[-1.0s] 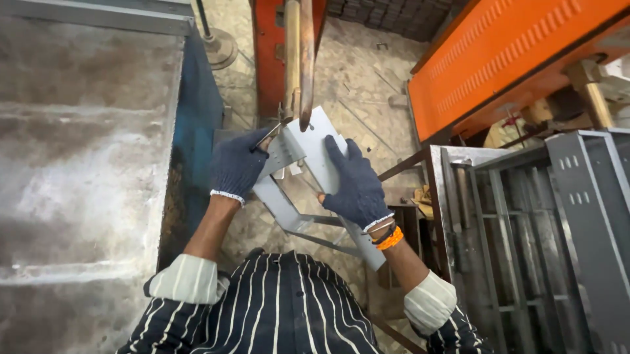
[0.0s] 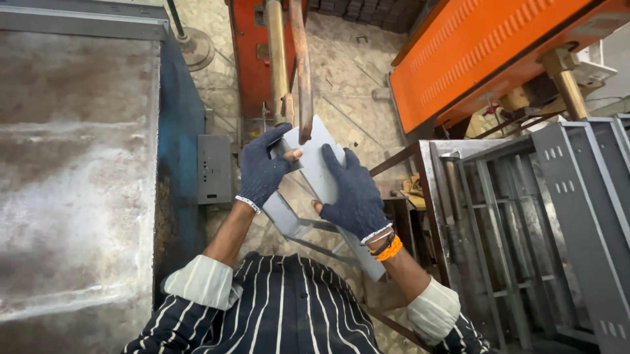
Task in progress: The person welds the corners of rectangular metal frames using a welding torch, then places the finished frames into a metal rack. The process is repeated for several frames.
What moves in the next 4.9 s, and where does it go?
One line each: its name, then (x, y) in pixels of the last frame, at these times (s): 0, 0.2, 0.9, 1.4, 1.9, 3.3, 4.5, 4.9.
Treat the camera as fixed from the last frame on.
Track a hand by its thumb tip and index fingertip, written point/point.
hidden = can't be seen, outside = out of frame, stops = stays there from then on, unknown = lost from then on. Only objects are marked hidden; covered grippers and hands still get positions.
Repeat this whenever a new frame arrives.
left hand: (302, 153)/(289, 128) (301, 151)/(288, 126) (295, 148)/(279, 118) (292, 145)/(282, 126) (280, 139)/(286, 119) (283, 136)/(290, 124) (306, 158)/(284, 137) (304, 162)/(286, 138)

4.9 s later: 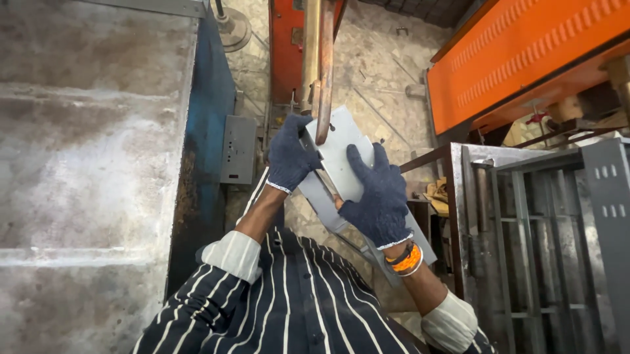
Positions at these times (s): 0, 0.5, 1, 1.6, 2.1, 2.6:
gray sheet metal frame: (344, 187) (343, 186) (341, 181) (360, 178) (376, 172) (377, 171)
left hand: (326, 152)/(310, 125) (323, 153)/(308, 123) (325, 145)/(301, 115) (328, 162)/(308, 122) (336, 165)/(306, 137) (337, 168)/(308, 140)
right hand: (337, 200)/(351, 147) (339, 200)/(352, 147) (331, 194)/(345, 139) (351, 193)/(355, 141) (367, 189)/(356, 143) (372, 191)/(355, 141)

